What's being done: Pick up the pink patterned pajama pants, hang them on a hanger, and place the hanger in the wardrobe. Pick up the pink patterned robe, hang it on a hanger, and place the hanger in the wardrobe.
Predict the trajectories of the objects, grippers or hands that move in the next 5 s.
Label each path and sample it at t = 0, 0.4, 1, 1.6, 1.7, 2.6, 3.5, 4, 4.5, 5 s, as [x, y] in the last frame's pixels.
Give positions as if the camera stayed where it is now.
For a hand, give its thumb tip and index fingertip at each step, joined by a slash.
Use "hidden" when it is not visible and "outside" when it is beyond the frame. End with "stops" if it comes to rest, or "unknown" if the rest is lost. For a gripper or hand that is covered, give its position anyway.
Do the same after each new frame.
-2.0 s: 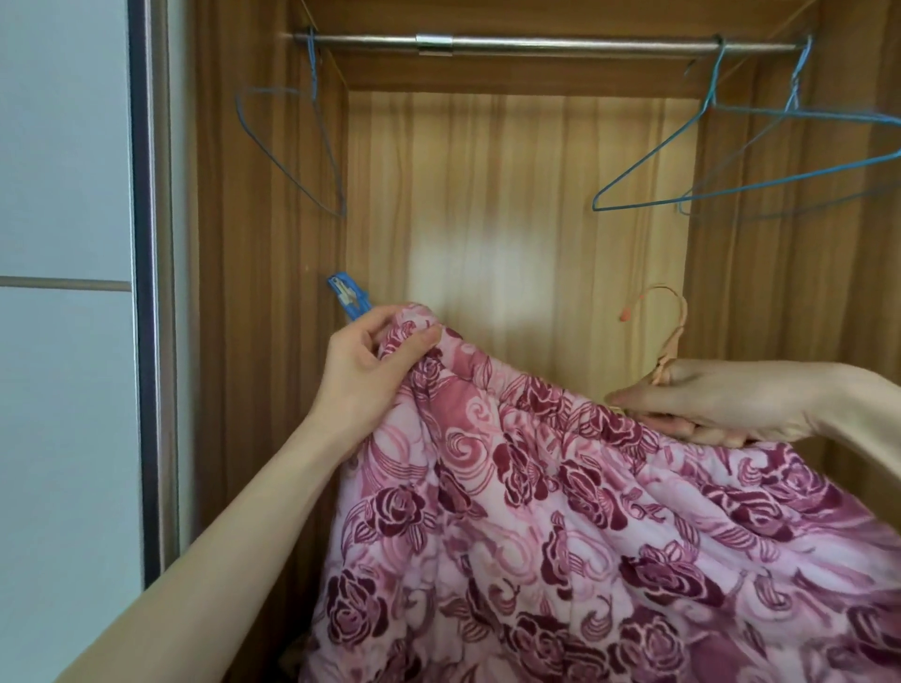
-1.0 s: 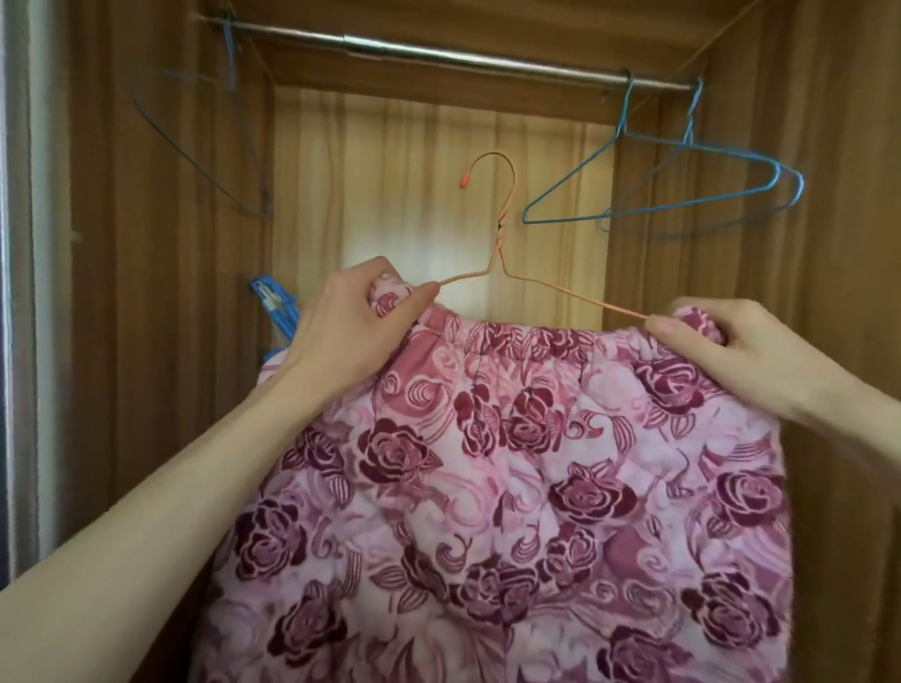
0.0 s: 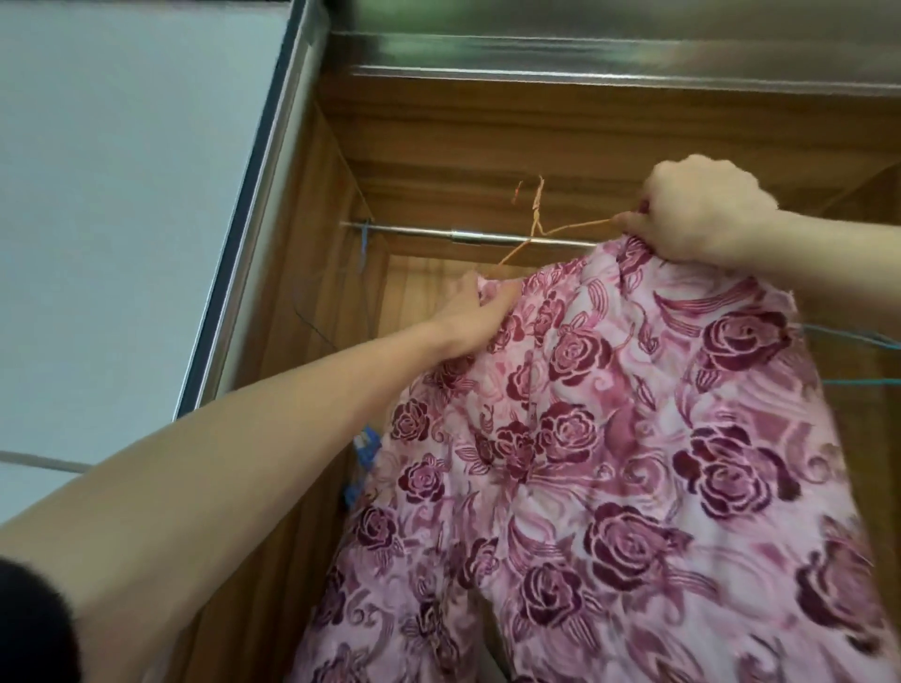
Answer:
pink floral pajama pants: [591, 493] [533, 475] [490, 453] [444, 472] [440, 475] [380, 542] [369, 516] [369, 516] hidden hidden
orange wire hanger: [536, 234] [499, 237] [454, 257] [431, 280] [430, 276] [438, 286] hidden hidden hidden hidden
left hand: [522, 277]/[483, 281] [506, 283]/[460, 284] [476, 299]/[444, 295] [431, 328]/[416, 321] [415, 320]/[413, 318] [390, 329]/[382, 276] [524, 589]/[506, 530] outside unknown
right hand: [611, 215]/[644, 217] [573, 222]/[581, 218] [522, 252]/[520, 243] [446, 269]/[460, 284] [460, 255]/[461, 273] [358, 378]/[380, 325] [629, 647]/[661, 564] outside unknown

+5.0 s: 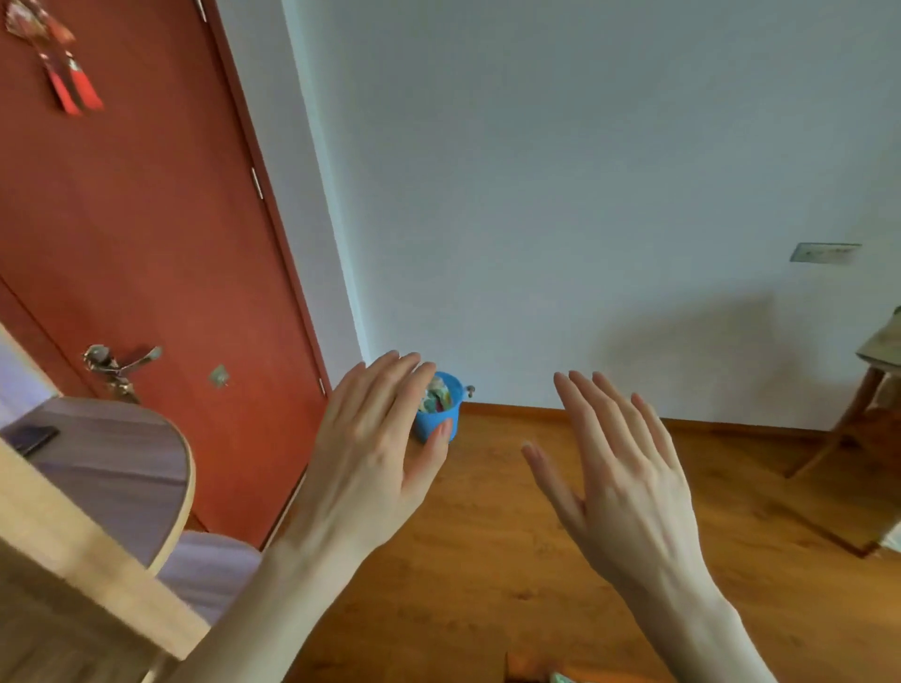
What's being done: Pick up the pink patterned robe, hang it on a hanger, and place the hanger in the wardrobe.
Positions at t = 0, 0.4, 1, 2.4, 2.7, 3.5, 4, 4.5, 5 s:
left hand: [439, 416]/[424, 367] [541, 366]/[526, 336] [588, 271]/[588, 260] outside outside outside outside outside outside
right hand: [532, 442]/[568, 379] [626, 403]/[660, 363] [662, 299]/[701, 286] outside outside outside outside unknown

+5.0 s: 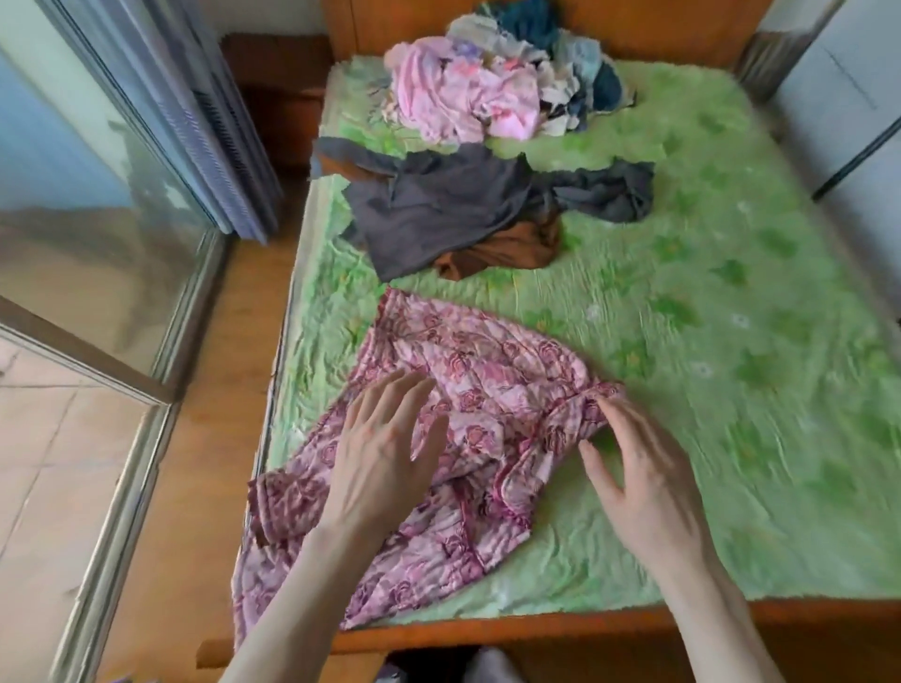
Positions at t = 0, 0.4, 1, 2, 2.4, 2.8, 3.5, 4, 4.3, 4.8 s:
pink floral quilted robe: [458, 444] [458, 444] [436, 439] [455, 397] [397, 367] [408, 352] [387, 318] [427, 317] [554, 360] outside
left hand: [442, 414]/[428, 382] [506, 448]/[499, 430] [556, 482]/[534, 459] [453, 401]/[427, 396] [326, 332]/[313, 328] [276, 160]/[213, 214] outside/[172, 42] [254, 146]/[195, 142] [457, 185]/[379, 142] outside
right hand: [582, 446]/[601, 400] [603, 452]/[617, 406] [596, 439]/[580, 410] [572, 352]/[544, 331] [512, 230]/[488, 212] [505, 123]/[514, 86] [515, 250]/[512, 238] [645, 219]/[684, 186] outside outside

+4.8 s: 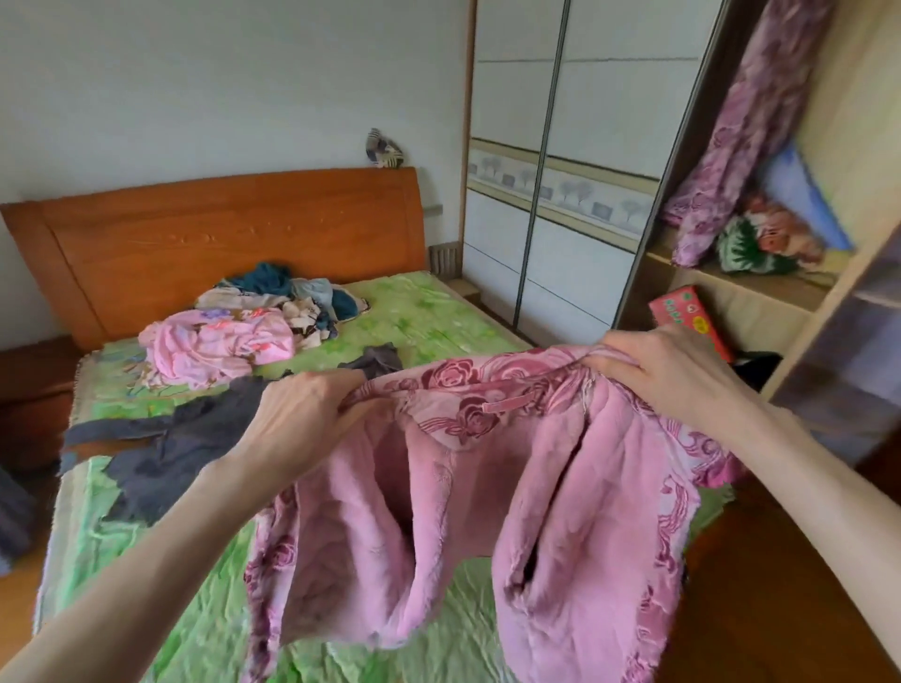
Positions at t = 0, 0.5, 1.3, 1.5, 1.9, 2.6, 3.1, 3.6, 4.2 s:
pink floral quilted robe: [479, 507] [758, 496] outside outside outside outside [853, 245] [770, 201] [754, 151]
left hand: [391, 400]/[354, 407] [652, 360]/[627, 365] outside/[873, 301] outside/[870, 277] outside/[880, 255] [874, 206]/[848, 209] [823, 178]/[792, 193] [748, 144]/[724, 156] [743, 90]/[722, 99]
right hand: [588, 362]/[611, 373] [894, 370]/[870, 360] outside outside outside outside [881, 174]/[878, 179] [801, 141]/[804, 149] [795, 94]/[795, 100]

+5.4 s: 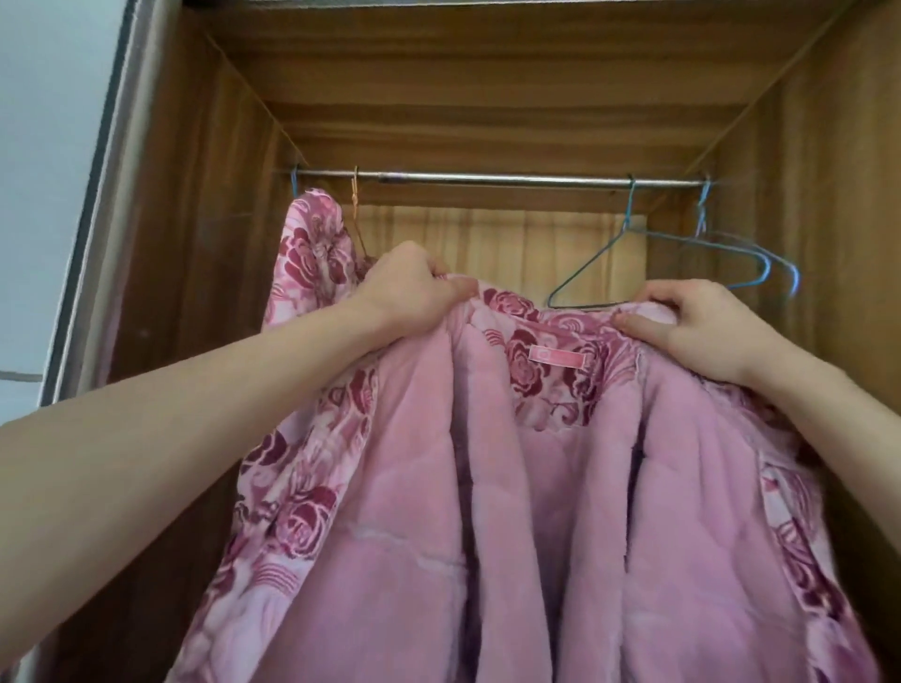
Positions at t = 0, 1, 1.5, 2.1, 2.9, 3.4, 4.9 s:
pink floral quilted robe: [535, 507] [486, 468] [460, 503] [390, 589] [343, 613] [395, 647] [403, 655]
blue wire hanger: [648, 260] [610, 244] [619, 367] [563, 329] [555, 490] [481, 534] [480, 442]
left hand: [473, 280]/[439, 310] [521, 299]/[480, 317] [498, 312]/[456, 337] [439, 348]/[402, 367] [404, 361]/[389, 370] [452, 399]/[418, 427] [405, 366]/[354, 419]
right hand: [615, 321]/[637, 333] [631, 230]/[638, 234] [597, 307]/[596, 348] [636, 266]/[634, 301] [529, 395]/[556, 434] [453, 422]/[473, 463] [476, 594]/[485, 565]

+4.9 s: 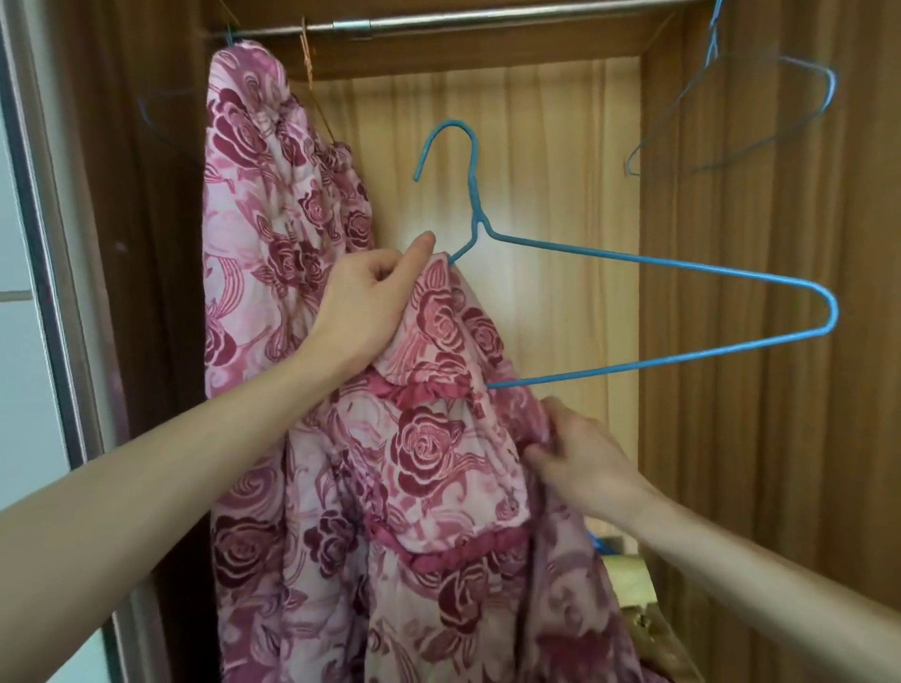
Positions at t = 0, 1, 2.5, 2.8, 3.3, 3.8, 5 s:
pink floral quilted robe: [472, 500] [557, 512] [666, 461] [679, 455] [649, 473] [616, 472] [618, 270]
blue wire hanger: [528, 296] [486, 362] [629, 245] [624, 262] [596, 290] [592, 299] [563, 60]
left hand: [428, 237]/[382, 302] [438, 326]/[391, 336] [579, 222]/[557, 250] [565, 232]/[540, 240] [550, 262]/[520, 303] [541, 264]/[486, 282] [563, 80]/[514, 80]
right hand: [523, 446]/[526, 422] [647, 327]/[679, 310] [683, 197]/[714, 171] [734, 185]/[721, 225] [655, 264]/[727, 263] [660, 293]/[708, 297] [595, 4]/outside

